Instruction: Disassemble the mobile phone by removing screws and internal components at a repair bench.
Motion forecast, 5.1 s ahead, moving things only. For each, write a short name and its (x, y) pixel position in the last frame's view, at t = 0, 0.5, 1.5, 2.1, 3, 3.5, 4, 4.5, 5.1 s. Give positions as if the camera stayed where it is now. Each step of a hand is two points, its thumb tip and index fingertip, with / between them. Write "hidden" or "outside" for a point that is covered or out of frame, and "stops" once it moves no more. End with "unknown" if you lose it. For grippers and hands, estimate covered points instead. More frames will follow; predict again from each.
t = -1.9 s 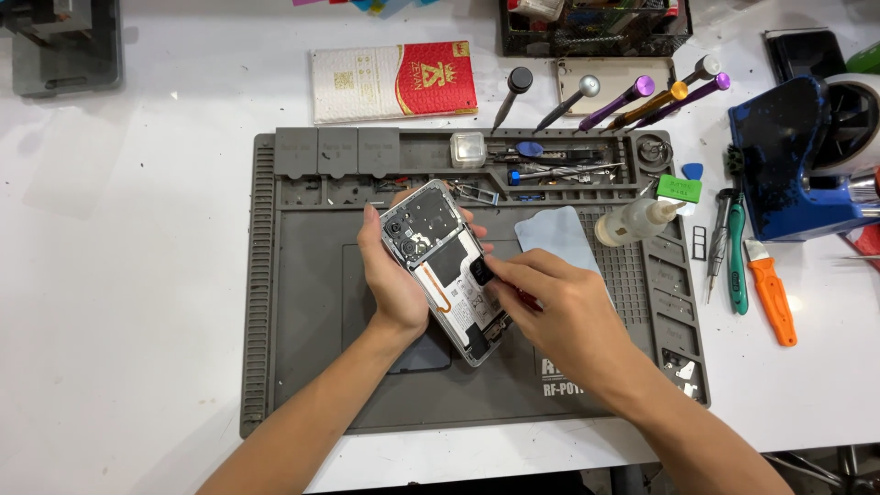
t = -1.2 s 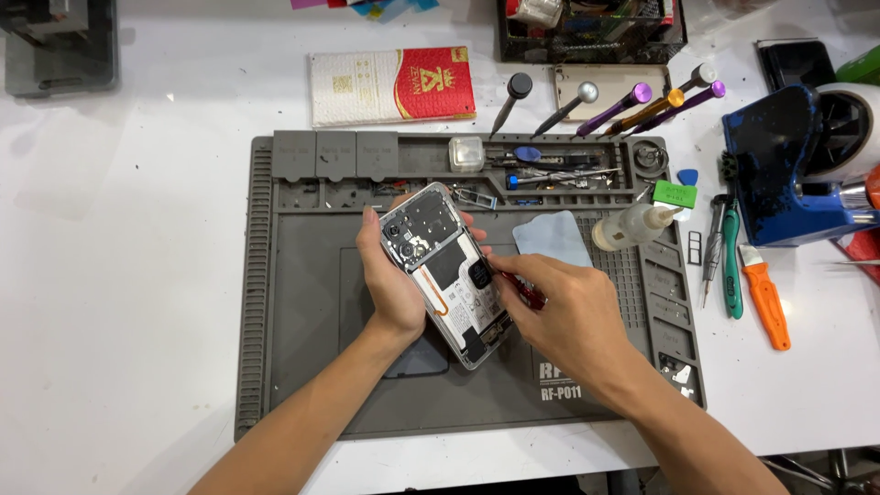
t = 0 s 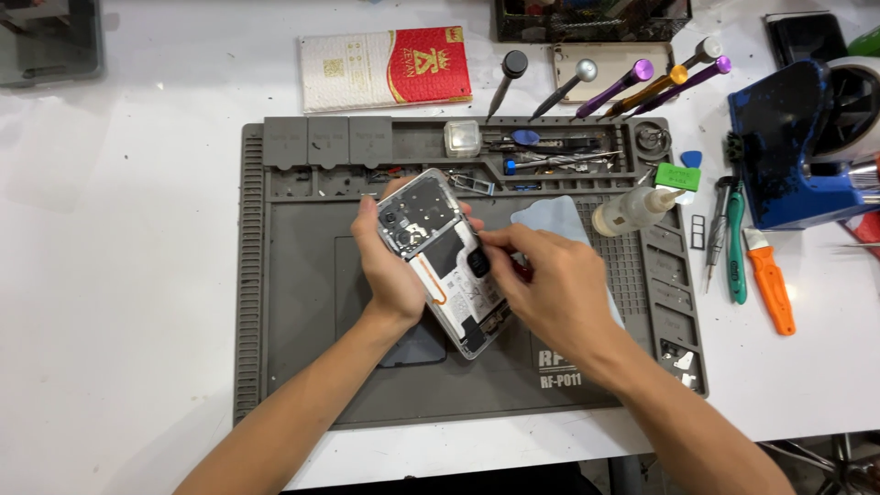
red precision screwdriver: (518, 261) (523, 268) (530, 267) (523, 254) (532, 235) hidden hidden hidden hidden
left hand: (366, 199)/(427, 185) (370, 198)/(432, 184) (373, 198)/(434, 186) (377, 198)/(433, 180) (384, 198)/(443, 173) (382, 192)/(457, 182) (382, 187)/(462, 195) (384, 192)/(434, 176) (381, 191)/(444, 175)
right hand: (498, 249)/(485, 240) (510, 253)/(490, 246) (504, 251)/(488, 243) (496, 235)/(482, 225) (508, 222)/(496, 219) (554, 222)/(550, 234) (875, 324)/outside (469, 224)/(470, 208) (492, 212)/(495, 221)

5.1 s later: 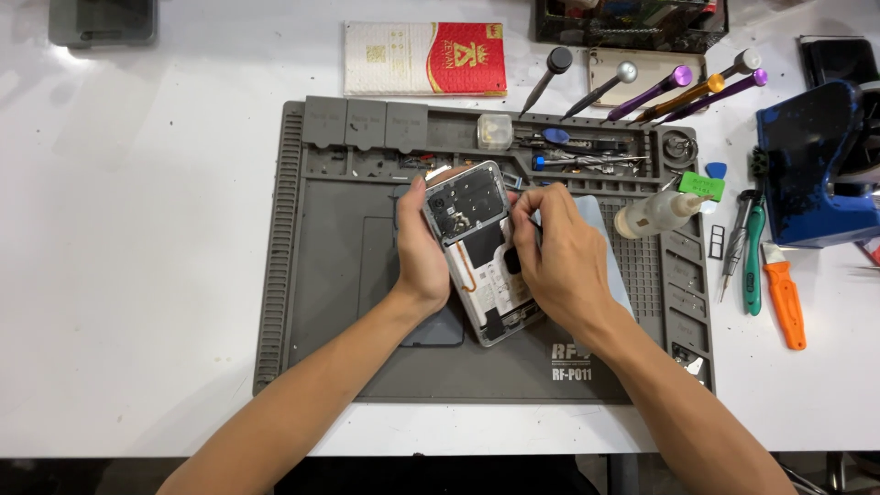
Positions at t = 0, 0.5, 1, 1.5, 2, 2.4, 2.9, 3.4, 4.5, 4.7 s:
opened smartphone with exposed internals: (485, 253) (478, 251) (475, 257) (463, 256) (474, 264) (476, 261) stops
red precision screwdriver: hidden hidden (819, 372) hidden hidden hidden hidden (486, 326) (464, 300) (459, 291)
left hand: (418, 180)/(479, 170) (409, 177)/(468, 169) (418, 175)/(472, 171) (411, 189)/(454, 181) (424, 203)/(456, 192) (421, 204)/(456, 188) (420, 205)/(454, 188) (422, 206)/(451, 187) stops
right hand: (522, 209)/(524, 218) (567, 246)/(565, 270) (752, 348)/(748, 260) (469, 303)/(455, 275) (466, 302)/(453, 277) (451, 299)/(444, 271) (452, 293)/(447, 275) (456, 298)/(449, 281) (445, 279)/(437, 267) (442, 271)/(433, 258)

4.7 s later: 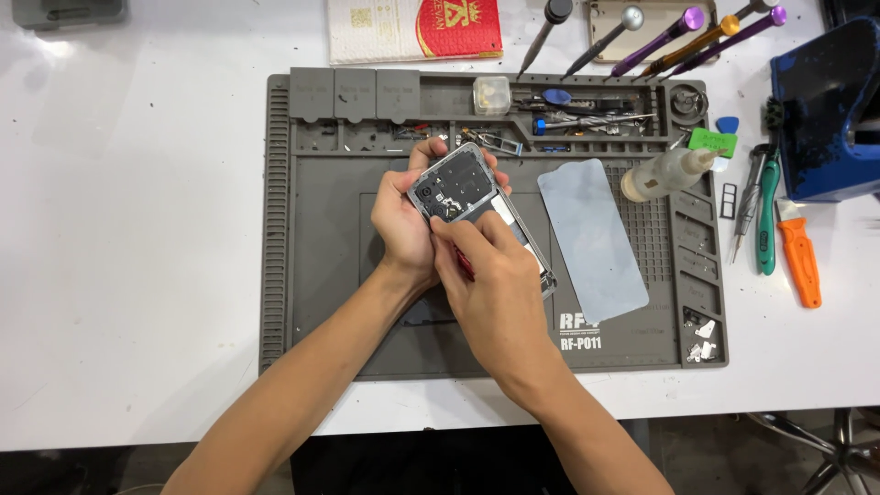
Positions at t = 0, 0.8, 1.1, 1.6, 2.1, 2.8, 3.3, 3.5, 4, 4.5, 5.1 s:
red precision screwdriver: (463, 263) (470, 261) (463, 243) (462, 228) (466, 228) (471, 235) (484, 223) (489, 218) (497, 239) (526, 223) (502, 255)
left hand: (416, 174)/(444, 152) (421, 175)/(452, 150) (420, 172)/(454, 148) (423, 172)/(457, 148) (423, 172)/(459, 148) (426, 167)/(460, 146) (426, 168)/(458, 147) (424, 167)/(457, 144) (430, 166)/(466, 147) (445, 156)/(470, 143) (450, 157)/(471, 145)
right hand: (444, 242)/(435, 230) (449, 253)/(445, 236) (448, 231)/(435, 222) (444, 223)/(444, 214) (459, 233)/(461, 233) (448, 227)/(442, 221) (452, 222)/(448, 234) (484, 223)/(474, 242) (457, 238)/(484, 247) (487, 203)/(495, 212) (489, 230)/(465, 201)

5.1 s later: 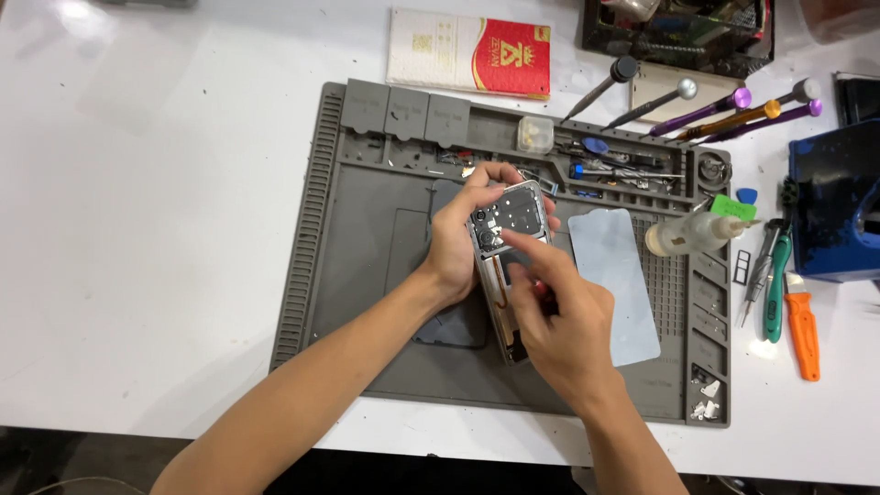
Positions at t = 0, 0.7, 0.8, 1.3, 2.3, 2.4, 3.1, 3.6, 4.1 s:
opened smartphone with exposed internals: (517, 269) (521, 272) (527, 275) (523, 275) (501, 195) (517, 204) (508, 297) (505, 302) (500, 308)
red precision screwdriver: (540, 289) (652, 234) (632, 243) (602, 239) (610, 214) (622, 203) hidden hidden hidden
left hand: (498, 186)/(519, 177) (474, 169)/(524, 179) (476, 169)/(527, 181) (473, 164)/(522, 178) (432, 131)/(455, 90) (436, 134)/(479, 89) (541, 210)/(579, 224) (535, 227)/(581, 235) (539, 233)/(580, 246)
right hand: (528, 262)/(512, 231) (604, 205)/(601, 187) (596, 211)/(586, 201) (551, 246)/(549, 206) (588, 224)/(562, 197) (600, 205)/(575, 183) (599, 227)/(577, 192) (599, 231)/(582, 227) (586, 230)/(574, 229)

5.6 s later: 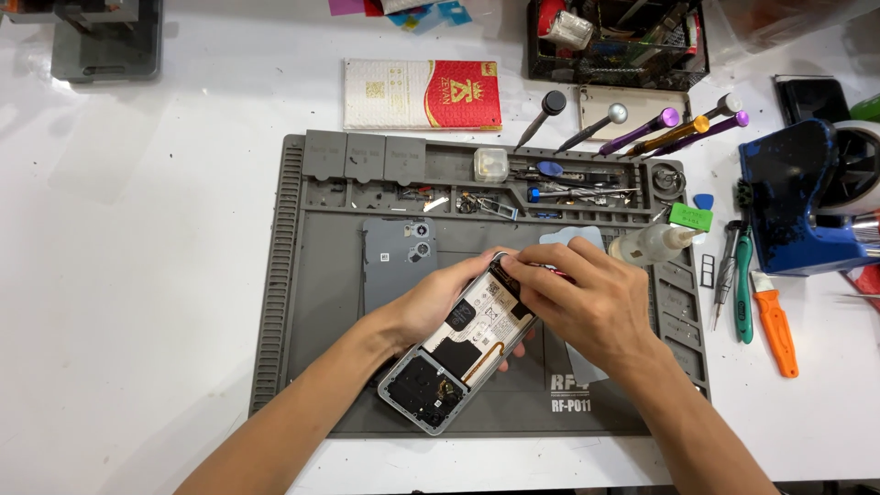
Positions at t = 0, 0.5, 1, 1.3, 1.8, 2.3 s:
red precision screwdriver: (550, 271) hidden hidden hidden (737, 323) hidden
left hand: (495, 268)/(539, 278) (493, 263)/(533, 272) (455, 217)/(543, 273) (452, 216)/(543, 273) (450, 206)/(536, 272) (453, 205)/(533, 274)
right hand: (532, 262)/(510, 266) (527, 261)/(510, 265) (578, 236)/(561, 238) (579, 241)/(567, 259) (855, 371)/(859, 348) (827, 448)/(775, 371)

